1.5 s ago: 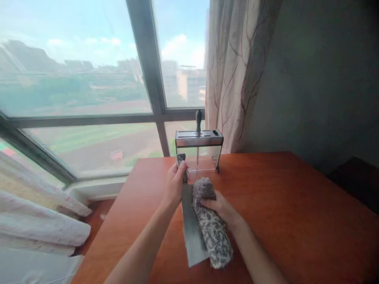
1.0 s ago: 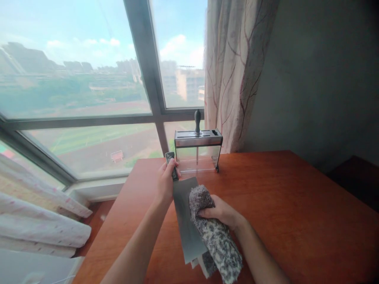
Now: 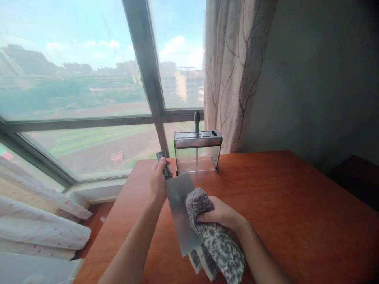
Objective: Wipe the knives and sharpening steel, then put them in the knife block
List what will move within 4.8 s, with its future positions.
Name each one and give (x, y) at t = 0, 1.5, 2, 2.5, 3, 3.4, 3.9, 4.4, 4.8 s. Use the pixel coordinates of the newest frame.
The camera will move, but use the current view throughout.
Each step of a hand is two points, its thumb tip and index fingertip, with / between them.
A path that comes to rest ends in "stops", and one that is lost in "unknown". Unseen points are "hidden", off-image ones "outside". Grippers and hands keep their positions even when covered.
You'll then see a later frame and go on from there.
steel cleaver with black handle: (180, 204) (192, 177) (198, 178) (191, 177) (197, 174) (209, 175) (212, 177) stops
fluffy gray patterned cloth: (214, 234) (228, 191) (235, 182) (228, 187) (229, 185) (229, 192) (226, 187) (220, 187) (237, 184)
left hand: (166, 159)/(171, 164) (168, 174)/(173, 178) (174, 182)/(183, 182) (168, 181)/(177, 183) (172, 182)/(182, 181) (189, 188)/(195, 185) (194, 190)/(200, 189) (197, 195)/(200, 191) (194, 191)/(201, 190)
right hand: (198, 223)/(193, 212) (231, 176)/(228, 175) (238, 177)/(239, 173) (228, 179)/(229, 178) (237, 178)/(234, 172) (241, 182)/(232, 175) (232, 176)/(226, 173) (227, 176)/(218, 171) (243, 172)/(235, 167)

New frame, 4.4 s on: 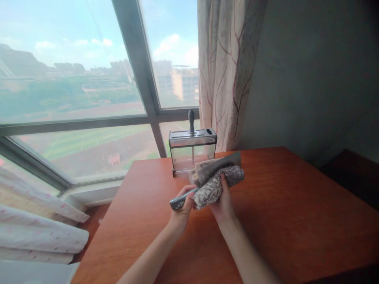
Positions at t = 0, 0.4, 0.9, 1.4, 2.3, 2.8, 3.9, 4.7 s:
steel cleaver with black handle: (208, 175) (207, 177) (192, 176) (191, 177) (208, 173) (209, 174) (206, 170) (209, 169)
fluffy gray patterned cloth: (216, 185) (232, 181) (233, 173) (235, 176) (219, 185) (218, 185) (225, 180) (215, 183)
left hand: (193, 193)/(196, 190) (189, 190)/(197, 189) (169, 185)/(178, 185) (168, 185)/(177, 187) (192, 190)/(197, 189) (197, 193)/(197, 190) (187, 187)/(192, 187) (192, 188)/(194, 186)
right hand: (222, 174)/(214, 169) (238, 169)/(230, 165) (226, 173)/(230, 169) (229, 173)/(233, 170) (226, 173)/(218, 169) (226, 175)/(216, 170) (222, 175)/(221, 173) (211, 179)/(207, 177)

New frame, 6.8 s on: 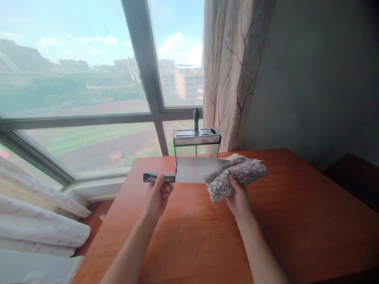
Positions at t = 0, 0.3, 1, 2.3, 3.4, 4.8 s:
steel cleaver with black handle: (189, 171) (198, 171) (204, 172) (186, 169) (196, 192) (197, 199)
fluffy gray patterned cloth: (235, 176) (228, 181) (231, 179) (210, 191) (215, 198) (219, 184)
left hand: (164, 175)/(170, 179) (176, 179)/(182, 181) (184, 181)/(187, 190) (183, 163)/(181, 172) (201, 190)/(196, 199) (199, 193)/(191, 202)
right hand: (230, 176)/(230, 169) (230, 178)/(226, 172) (228, 175)/(226, 171) (202, 191)/(204, 184) (210, 189)/(208, 184) (213, 183)/(214, 173)

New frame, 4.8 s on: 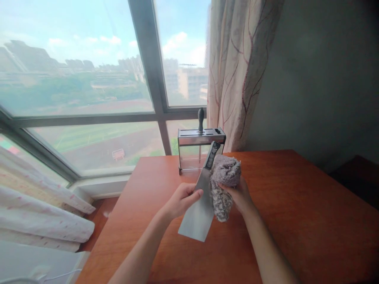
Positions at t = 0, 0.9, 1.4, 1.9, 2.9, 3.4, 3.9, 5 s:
steel cleaver with black handle: (201, 199) (199, 198) (196, 186) (198, 187) (194, 188) (189, 177) (190, 180) (187, 178)
fluffy gray patterned cloth: (224, 185) (222, 180) (231, 174) (214, 192) (211, 189) (207, 206) (207, 194) (205, 199)
left hand: (203, 192)/(196, 201) (200, 188)/(200, 197) (192, 180)/(192, 188) (200, 185)/(189, 195) (196, 185)/(187, 195) (188, 178)/(185, 189) (192, 181)/(187, 192) (190, 180)/(182, 191)
right hand: (217, 183)/(219, 173) (217, 190)/(216, 172) (224, 173)/(227, 168) (214, 181)/(212, 178) (207, 174)/(207, 168) (199, 191)/(199, 182) (201, 178)/(201, 173) (197, 186)/(196, 178)

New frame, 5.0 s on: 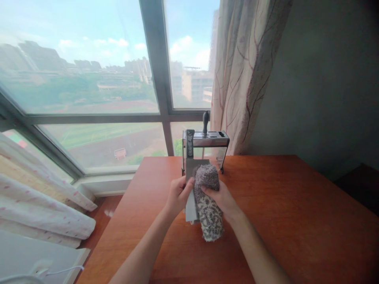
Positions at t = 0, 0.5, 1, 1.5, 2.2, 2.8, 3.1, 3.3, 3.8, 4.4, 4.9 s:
steel cleaver with black handle: (191, 178) (176, 167) (191, 167) (195, 167) (205, 170) (221, 167) (222, 165) (226, 165) (214, 168) (213, 163) (224, 165)
fluffy gray patterned cloth: (208, 200) (200, 213) (222, 195) (231, 183) (226, 182) (241, 179) (223, 182) (230, 179) (250, 171) (258, 171) (226, 181)
left hand: (194, 180)/(185, 191) (174, 172)/(177, 181) (183, 172)/(187, 182) (193, 176)/(199, 183) (204, 182)/(207, 181) (197, 180)/(203, 179) (201, 183)/(204, 181) (204, 185)/(207, 181) (189, 176)/(195, 176) (185, 173)/(192, 172) (203, 185)/(205, 180)
right hand: (200, 186)/(199, 179) (197, 195)/(196, 190) (221, 182)/(221, 180) (233, 173)/(233, 171) (231, 173)/(225, 168) (251, 172)/(243, 165) (229, 172)/(223, 168) (236, 169)/(229, 166) (248, 166)/(249, 163) (263, 168)/(259, 162) (231, 173)/(225, 168)

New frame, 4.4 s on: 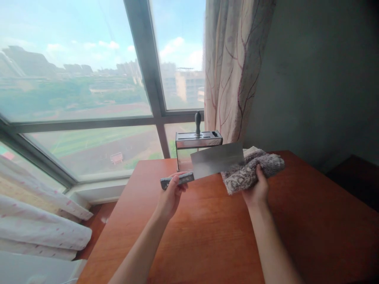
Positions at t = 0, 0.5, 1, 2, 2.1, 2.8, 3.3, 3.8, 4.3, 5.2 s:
steel cleaver with black handle: (206, 164) (218, 165) (219, 167) (213, 164) (210, 166) (193, 169) (196, 178) (198, 181) (201, 183) (201, 201)
fluffy gray patterned cloth: (252, 170) (220, 181) (237, 175) (210, 181) (204, 183) (179, 182) (179, 185) (181, 185) (186, 193) (164, 185)
left hand: (178, 176)/(186, 175) (197, 187)/(200, 182) (199, 186)/(203, 183) (207, 194)/(207, 181) (198, 187)/(199, 179) (172, 176)/(172, 172) (172, 177)/(174, 173) (175, 173)/(178, 171) (181, 179)/(191, 177) (159, 173)/(167, 170)
right hand: (256, 166)/(253, 161) (225, 173)/(219, 169) (244, 167)/(239, 162) (212, 175)/(205, 172) (207, 177)/(203, 173) (214, 197)/(208, 192) (209, 199)/(207, 208) (205, 198)/(208, 211) (209, 198)/(210, 210) (216, 223)/(226, 248)

